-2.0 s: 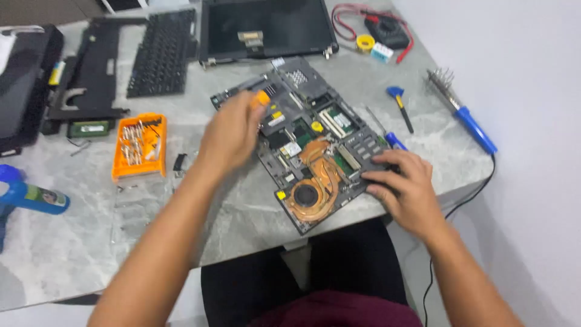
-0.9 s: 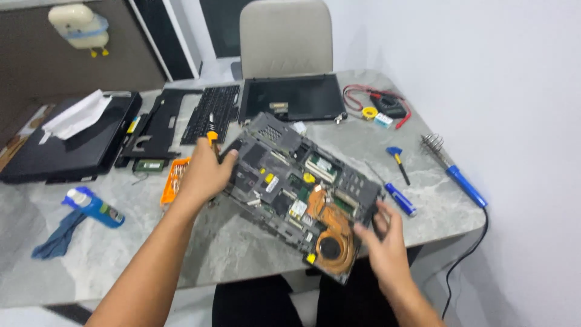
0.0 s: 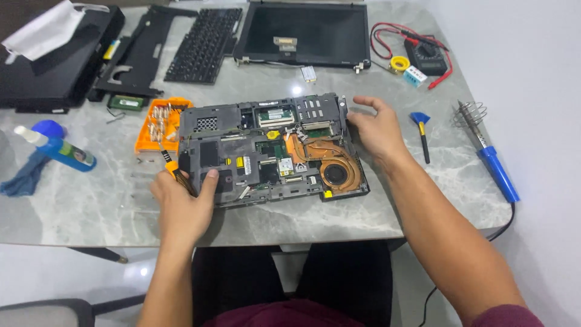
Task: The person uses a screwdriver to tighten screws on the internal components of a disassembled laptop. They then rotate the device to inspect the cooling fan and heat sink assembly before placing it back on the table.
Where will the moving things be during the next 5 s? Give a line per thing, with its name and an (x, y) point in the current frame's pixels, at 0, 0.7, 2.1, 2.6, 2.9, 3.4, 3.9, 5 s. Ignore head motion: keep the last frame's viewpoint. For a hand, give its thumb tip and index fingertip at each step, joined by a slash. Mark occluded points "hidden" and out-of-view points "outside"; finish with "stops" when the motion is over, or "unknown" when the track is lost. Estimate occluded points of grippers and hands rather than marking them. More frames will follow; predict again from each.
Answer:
orange and black screwdriver: (175, 172) (184, 179) (335, 117) (333, 116) (334, 117) (334, 112) (376, 99) (372, 108)
left hand: (214, 175)/(183, 179) (221, 184)/(192, 186) (339, 139)/(331, 124) (337, 138)/(327, 126) (335, 135)/(328, 124) (340, 129)/(336, 101) (334, 152)/(327, 131) (337, 153)/(323, 136)
right hand: (341, 118)/(346, 100) (332, 110)/(332, 90) (355, 128)/(348, 105) (349, 124)/(347, 105) (351, 130)/(353, 110) (337, 117)/(344, 113) (371, 94)/(364, 90) (355, 101)/(367, 97)

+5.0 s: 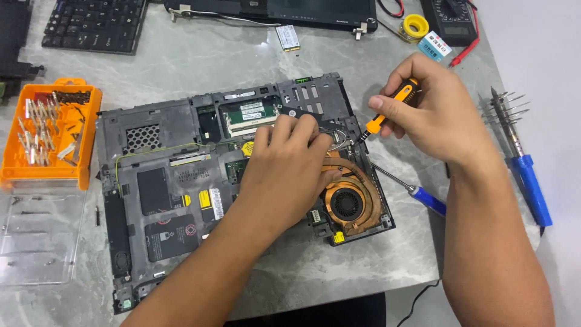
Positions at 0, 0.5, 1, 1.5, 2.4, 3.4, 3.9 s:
orange and black screwdriver: (390, 109) (396, 119) (397, 122) (425, 113) (405, 139) (401, 120) (401, 120)
left hand: (338, 175)/(318, 151) (337, 174)/(317, 152) (338, 175)/(317, 152) (337, 173)/(319, 150) (338, 174)/(334, 151) (340, 167)/(343, 153) (339, 166)/(340, 156)
right hand: (369, 99)/(390, 95) (368, 121)/(397, 113) (378, 106)/(402, 111) (401, 106)/(436, 85) (373, 143)/(367, 139) (379, 159)/(362, 156) (378, 157)/(362, 156)

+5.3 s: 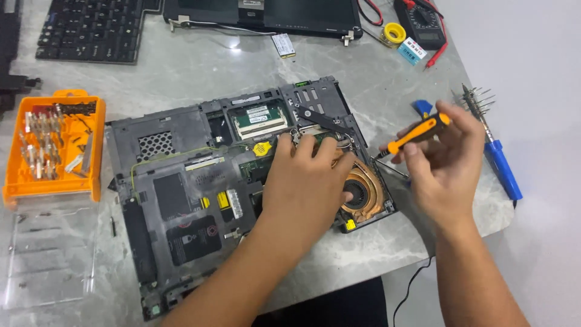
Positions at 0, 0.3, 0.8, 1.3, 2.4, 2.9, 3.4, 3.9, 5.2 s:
orange and black screwdriver: (413, 135) (407, 149) (412, 145) (411, 141) (404, 145) (409, 140) (397, 146) (392, 147) (403, 143)
left hand: (351, 195)/(345, 159) (351, 203)/(343, 157) (352, 206)/(343, 152) (352, 208)/(346, 151) (354, 207)/(345, 155) (352, 208)/(343, 158) (365, 235)/(353, 138) (364, 236)/(353, 139) (372, 243)/(355, 140)
right hand: (412, 143)/(440, 108) (403, 156)/(435, 131) (407, 151)/(446, 131) (408, 147)/(441, 125) (402, 155)/(434, 135) (412, 141)/(423, 123) (388, 151)/(376, 146) (380, 150)/(381, 153) (389, 144)/(384, 139)

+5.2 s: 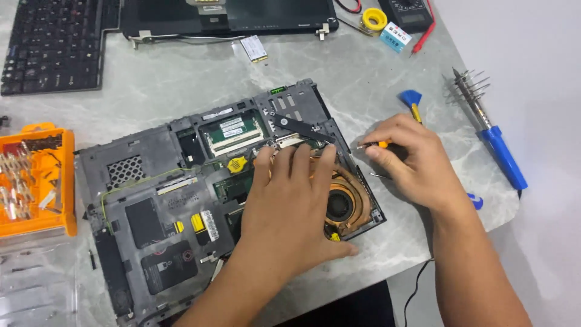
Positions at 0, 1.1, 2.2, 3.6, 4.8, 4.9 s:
orange and black screwdriver: (383, 144) (392, 145) (398, 142) stops
blue-handled screwdriver: (470, 199) (470, 199) (432, 193) (152, 324) outside outside
left hand: (357, 254)/(328, 148) (353, 252)/(333, 142) outside outside outside outside
right hand: (367, 149)/(361, 143) (398, 131)/(402, 120) (448, 220)/(455, 207) (185, 308)/(176, 312) outside outside

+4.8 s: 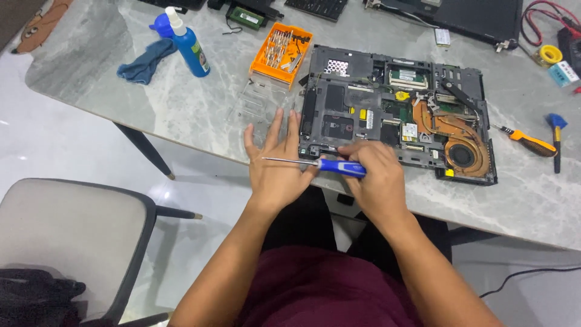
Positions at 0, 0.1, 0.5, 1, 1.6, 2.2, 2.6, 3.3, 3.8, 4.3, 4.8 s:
laptop chassis with copper cooling fan: (396, 114) (396, 114) (396, 114) (399, 113) (394, 119) (405, 110) (420, 102) (414, 107) (406, 110) (412, 102) (421, 106)
blue-handled screwdriver: (327, 165) (346, 168) (566, 142) (538, 129) (553, 132) outside outside outside outside outside outside
left hand: (320, 162)/(292, 115) (323, 159)/(292, 114) (335, 163)/(297, 105) (329, 117)/(291, 88) (327, 135)/(321, 112) (319, 135)/(324, 111) (317, 115)/(329, 101) (316, 116)/(321, 110) (317, 121)/(321, 108) (314, 108)/(320, 98) (320, 105)/(331, 97)
right hand: (337, 158)/(350, 167) (346, 167)/(362, 173) (509, 156)/(536, 152) (501, 144)/(507, 156) (507, 150)/(517, 160) (517, 160)/(544, 168) (542, 171)/(563, 186) (572, 190)/(566, 193) (550, 190)/(550, 198) (553, 183)/(560, 192) (559, 187)/(569, 199)

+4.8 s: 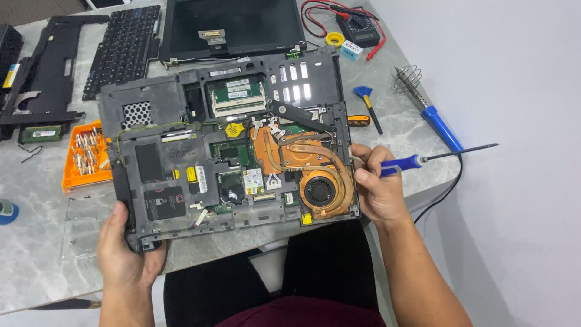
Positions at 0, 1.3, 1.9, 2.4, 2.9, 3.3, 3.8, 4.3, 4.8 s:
laptop chassis with copper cooling fan: (232, 148) (218, 151) (217, 149) (257, 133) (306, 130) (315, 148) (286, 170) (249, 172) (230, 181)
blue-handled screwdriver: (410, 163) (397, 171) (401, 169) (484, 157) (513, 195) (478, 220) (444, 239) (444, 241) (380, 274)
left hand: (122, 203)/(141, 184) (115, 213)/(131, 193) (113, 215)/(130, 192) (147, 174)/(169, 167) (139, 167)/(183, 158) (255, 235)/(233, 178) (300, 239)/(270, 207) (204, 246)/(191, 189) (116, 250)/(142, 187)
right hand: (357, 172)/(373, 175) (348, 167)/(370, 176) (349, 168)/(369, 175) (377, 202)/(416, 194) (396, 190)/(428, 210) (376, 205)/(403, 228) (335, 231)/(370, 252) (427, 284)/(407, 259) (383, 311)/(400, 281)

